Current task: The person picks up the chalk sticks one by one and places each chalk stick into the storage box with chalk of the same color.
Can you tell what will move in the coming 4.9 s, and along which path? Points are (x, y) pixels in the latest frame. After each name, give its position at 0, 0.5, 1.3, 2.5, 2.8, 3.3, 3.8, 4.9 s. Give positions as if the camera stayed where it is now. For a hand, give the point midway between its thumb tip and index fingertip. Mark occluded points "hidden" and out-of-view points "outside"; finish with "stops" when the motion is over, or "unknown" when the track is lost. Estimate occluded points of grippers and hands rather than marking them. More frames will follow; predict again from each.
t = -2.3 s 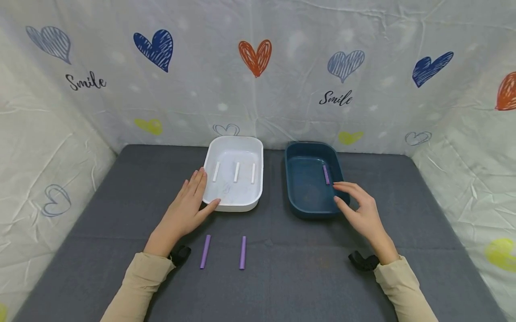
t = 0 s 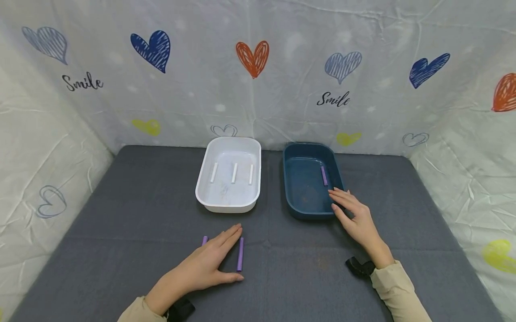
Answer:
purple chalk stick: (240, 254) (240, 254) (241, 255) (255, 244) (261, 235) (271, 222) (282, 208) (302, 186)
left hand: (228, 249) (230, 250) (231, 251) (243, 237) (250, 231) (259, 218) (269, 205) (290, 183)

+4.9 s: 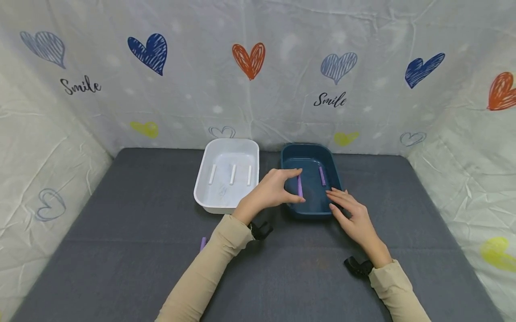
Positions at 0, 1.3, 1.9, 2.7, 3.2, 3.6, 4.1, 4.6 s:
purple chalk stick: (300, 186) (310, 171) (308, 177) (308, 178) (308, 178) (308, 179) (308, 178) hidden
left hand: (287, 184) (296, 169) (296, 174) (295, 179) (296, 179) (296, 180) (297, 179) (299, 175)

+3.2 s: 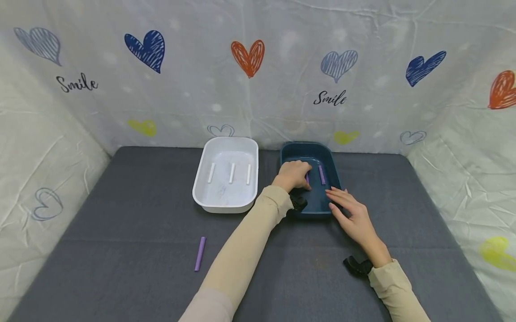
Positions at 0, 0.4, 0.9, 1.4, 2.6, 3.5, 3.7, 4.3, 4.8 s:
left hand: (295, 178) (295, 179) (296, 178) (298, 174) (293, 176) (269, 188) (262, 192) (238, 216) (213, 235)

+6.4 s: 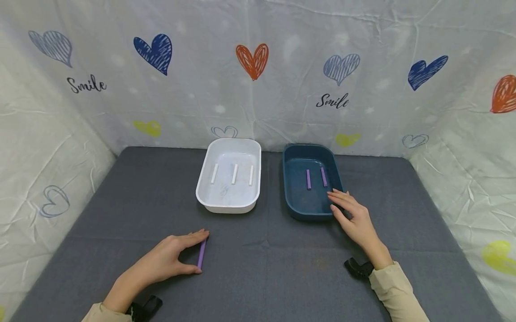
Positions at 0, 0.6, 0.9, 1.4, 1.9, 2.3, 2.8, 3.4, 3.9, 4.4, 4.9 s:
purple chalk stick: (202, 253) (211, 249) (216, 246) (226, 243) (239, 237) (249, 230) (261, 223) (274, 212) (284, 197) (290, 185) (294, 178)
left hand: (194, 248) (201, 244) (207, 240) (216, 237) (228, 232) (238, 227) (248, 221) (261, 209) (272, 194) (278, 184) (282, 176)

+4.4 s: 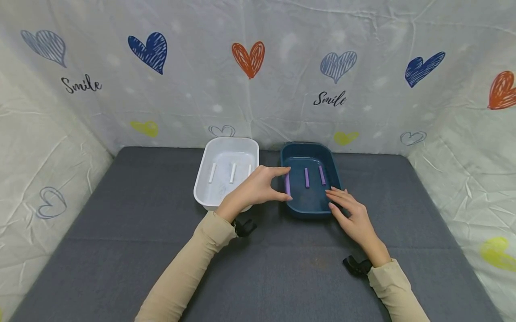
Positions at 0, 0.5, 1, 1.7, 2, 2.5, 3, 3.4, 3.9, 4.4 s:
purple chalk stick: (288, 184) (292, 176) (294, 171) (296, 170) (296, 171) hidden hidden hidden hidden hidden
left hand: (275, 183) (280, 175) (282, 170) (283, 170) (283, 172) (280, 174) (281, 178) stops

